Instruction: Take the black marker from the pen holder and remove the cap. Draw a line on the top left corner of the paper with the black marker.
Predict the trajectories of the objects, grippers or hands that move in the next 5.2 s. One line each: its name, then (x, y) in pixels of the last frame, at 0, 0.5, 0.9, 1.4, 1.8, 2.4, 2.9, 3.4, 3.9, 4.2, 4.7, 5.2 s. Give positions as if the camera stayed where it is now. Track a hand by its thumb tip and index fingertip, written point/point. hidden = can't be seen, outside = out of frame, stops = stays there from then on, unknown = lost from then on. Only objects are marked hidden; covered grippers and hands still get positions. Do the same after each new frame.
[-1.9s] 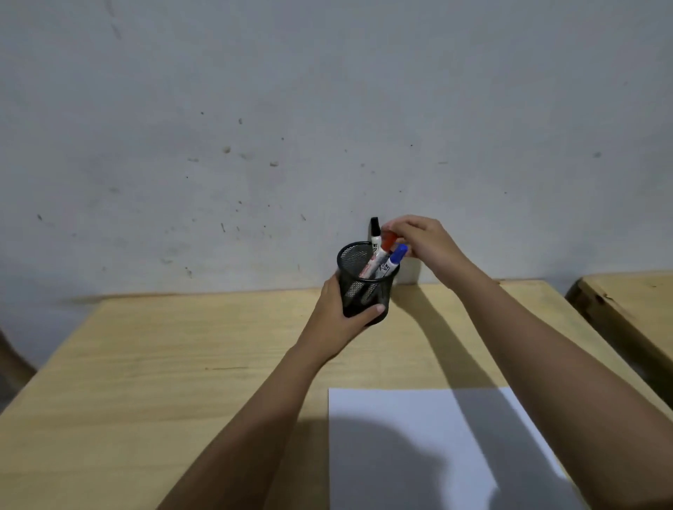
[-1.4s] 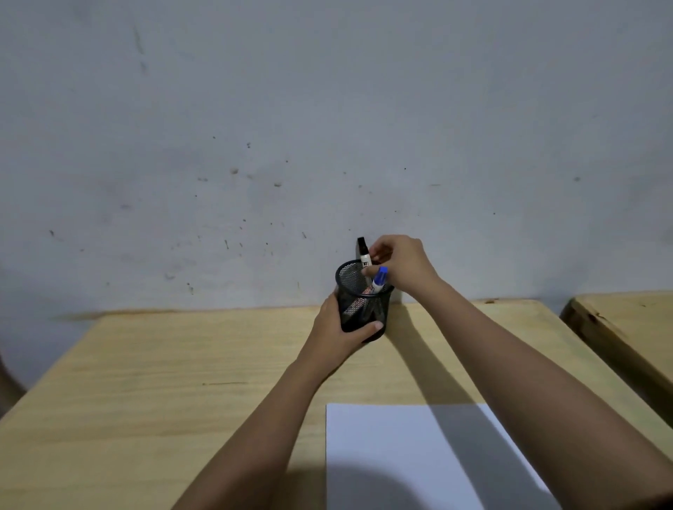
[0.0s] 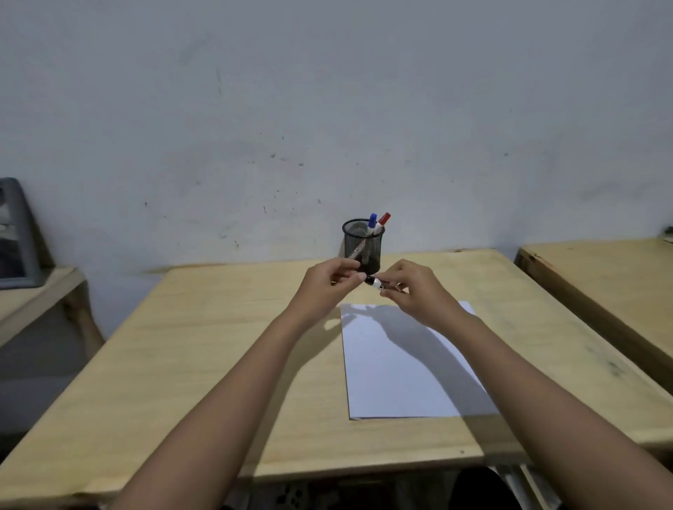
black marker with white barrel: (385, 285) (377, 278) (385, 280) (386, 277) (385, 269) (391, 268) (393, 272) (383, 272) (364, 276) (364, 276) (362, 276) (383, 271)
black marker cap: (369, 280) (339, 273) (344, 279) (341, 282) (342, 283) (306, 303) stops
left hand: (362, 275)/(362, 267) (334, 274)/(336, 270) (337, 280)/(341, 276) (344, 287)/(346, 279) (338, 287)/(341, 284) (312, 308)/(308, 308) (315, 289)/(311, 277) (353, 335)/(350, 314) (354, 342)/(349, 315) stops
right hand: (381, 288)/(371, 275) (390, 283)/(384, 275) (401, 271)/(406, 270) (373, 278)/(374, 273) (369, 276)/(371, 267) (378, 270)/(381, 268) (381, 268)/(385, 272) (356, 277)/(367, 278) (347, 286)/(354, 282) (346, 286)/(354, 283) (347, 289)/(352, 285) (354, 276)/(364, 272)

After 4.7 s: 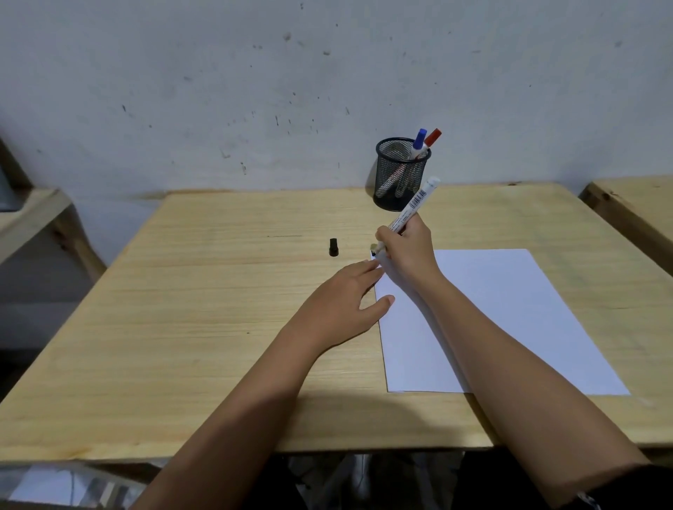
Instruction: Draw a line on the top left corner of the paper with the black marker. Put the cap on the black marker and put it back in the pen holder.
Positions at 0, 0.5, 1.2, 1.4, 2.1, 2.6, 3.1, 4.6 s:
black marker with white barrel: (407, 213) (437, 209) (470, 219) (466, 217) (466, 215) (454, 206) (422, 208) (422, 149)
black marker cap: (333, 247) (333, 247) (334, 236) (378, 224) (405, 220) (389, 208) (404, 178) (443, 126)
left hand: (392, 294)/(387, 260) (391, 295)/(384, 262) (335, 241)/(338, 247) (371, 228)/(376, 227) (399, 223)/(404, 215) (382, 212)/(387, 203) (408, 177)/(415, 159) (412, 185)/(388, 165)
right hand: (382, 229)/(390, 224) (394, 213)/(408, 209) (431, 219)/(439, 212) (427, 216)/(434, 208) (424, 221)/(426, 209) (444, 209)/(427, 192) (423, 233)/(428, 216) (426, 141)/(430, 138)

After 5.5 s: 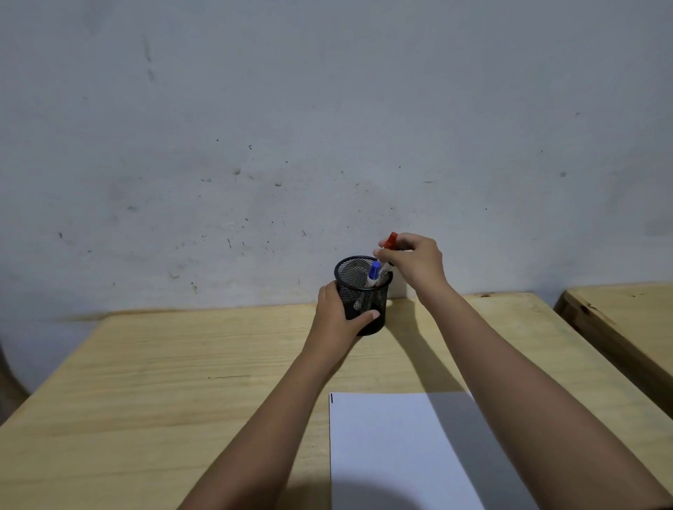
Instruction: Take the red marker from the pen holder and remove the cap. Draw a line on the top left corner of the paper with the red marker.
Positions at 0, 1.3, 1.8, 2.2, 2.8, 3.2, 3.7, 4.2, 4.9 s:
red marker with white barrel: (381, 263) (407, 364) (383, 353) (396, 350) (400, 356) (412, 356) (412, 365) (417, 359) (378, 357)
red marker cap: (391, 241) (389, 375) (331, 359) (324, 385) (324, 393) (305, 381) (289, 405) (289, 418) (289, 418)
left hand: (377, 310)/(350, 284) (381, 373)/(380, 356) (323, 359)/(328, 349) (314, 384)/(316, 375) (324, 397)/(327, 377) (296, 384)/(303, 378) (291, 413)/(296, 408) (291, 411)/(279, 384) (331, 471)/(331, 425)
right hand: (374, 251)/(377, 245) (393, 389)/(381, 367) (396, 389)/(389, 378) (413, 375)/(423, 358) (382, 386)/(389, 373) (394, 385)/(398, 368) (398, 372)/(401, 378) (372, 382)/(388, 380) (339, 385)/(350, 382)

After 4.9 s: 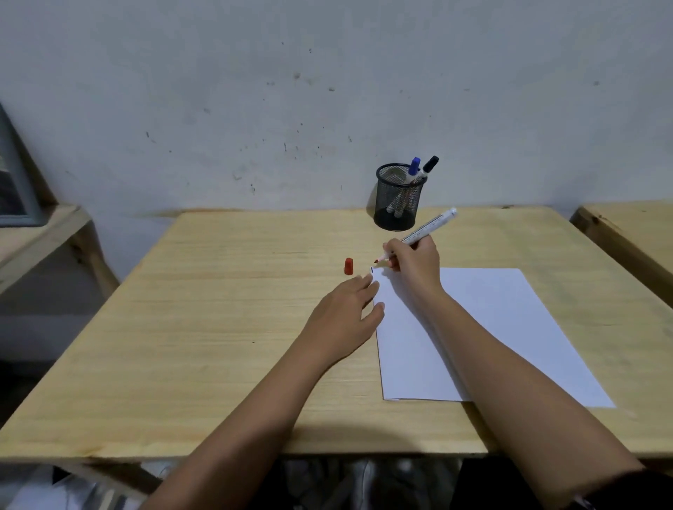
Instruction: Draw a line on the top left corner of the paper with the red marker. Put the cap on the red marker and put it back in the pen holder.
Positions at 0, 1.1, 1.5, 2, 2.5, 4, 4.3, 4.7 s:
red marker with white barrel: (417, 234) (408, 234) (414, 235) (440, 234) (467, 231) (414, 221) (439, 211) (462, 152)
red marker cap: (348, 266) (348, 266) (348, 266) (348, 266) (362, 263) (398, 188) (456, 169) (507, 135)
left hand: (382, 299)/(379, 275) (381, 301)/(378, 276) (381, 299)/(378, 275) (382, 295)/(380, 280) (357, 254)/(364, 259) (399, 181)/(403, 173) (409, 185)/(399, 180) (418, 206)/(386, 181)
right hand: (387, 246)/(397, 243) (383, 252)/(391, 244) (386, 250)/(395, 242) (407, 237)/(412, 233) (432, 233)/(439, 226) (423, 248)/(418, 227) (430, 220)/(437, 206) (457, 146)/(465, 141)

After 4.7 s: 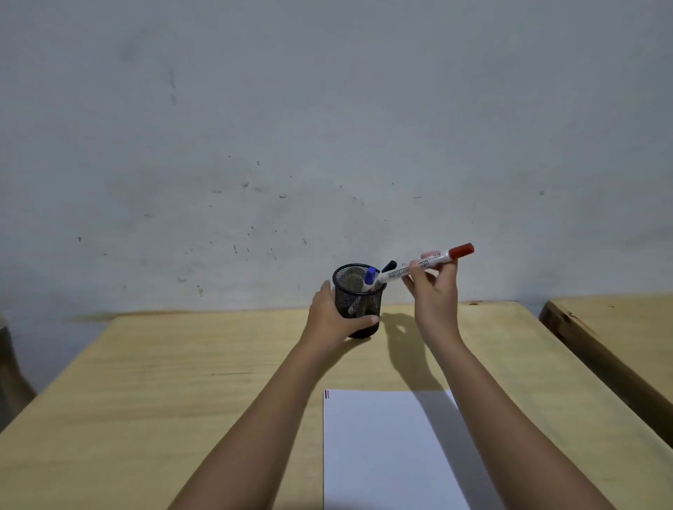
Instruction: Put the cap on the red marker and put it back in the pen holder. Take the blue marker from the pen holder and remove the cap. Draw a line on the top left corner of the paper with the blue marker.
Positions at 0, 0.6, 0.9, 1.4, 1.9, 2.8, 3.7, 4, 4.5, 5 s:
red marker with white barrel: (419, 265) (377, 281) (363, 289) stops
red marker cap: (462, 251) (392, 263) (379, 274) stops
blue marker with white barrel: (361, 295) (361, 295) (361, 295) (356, 296) (373, 273) (409, 366) (410, 358) (400, 349) (414, 359) (412, 355)
blue marker cap: (370, 276) (370, 276) (370, 276) (357, 277) (392, 251) (373, 365) (334, 365) (320, 365) (283, 376) (297, 380)
left hand: (378, 318)/(344, 285) (377, 311)/(353, 284) (373, 323)/(349, 291) (367, 325)/(348, 292) (370, 326)/(349, 303) (371, 368)/(374, 352) (330, 367)/(339, 359) (308, 353)/(322, 355) (286, 385)/(287, 386) (303, 388)/(295, 371)
right hand: (412, 258)/(420, 256) (377, 273)/(386, 266) (385, 272)/(399, 270) (356, 285)/(354, 283) (379, 264)/(379, 258) (394, 370)/(382, 356) (406, 361)/(411, 348) (399, 364)/(405, 348) (405, 349)/(410, 353) (383, 356)/(398, 358)

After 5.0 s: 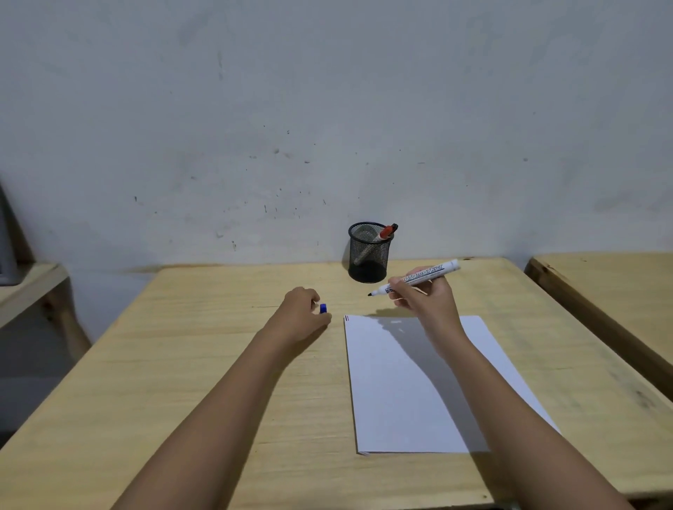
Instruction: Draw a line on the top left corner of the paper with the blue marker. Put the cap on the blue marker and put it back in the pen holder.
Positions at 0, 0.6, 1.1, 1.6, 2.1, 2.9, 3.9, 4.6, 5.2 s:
blue marker with white barrel: (415, 279) (395, 288) (380, 288) (377, 288) (377, 288) (440, 278) (433, 286) (404, 288) (405, 258)
blue marker cap: (323, 308) (322, 311) (322, 311) (322, 311) (322, 311) hidden (383, 288) (353, 268) (414, 222)
left hand: (327, 313)/(319, 304) (358, 349)/(343, 353) (358, 352)/(354, 332) (358, 352)/(354, 332) (359, 353)/(354, 332) (344, 310)/(340, 291) (384, 289)/(385, 281) (361, 269)/(359, 261) (373, 230)/(371, 232)
right hand: (394, 279)/(405, 279) (358, 294)/(368, 295) (353, 300)/(359, 296) (352, 300)/(359, 297) (355, 301)/(360, 299) (413, 273)/(415, 268) (406, 287)/(406, 280) (425, 305)/(425, 292) (397, 274)/(396, 260)

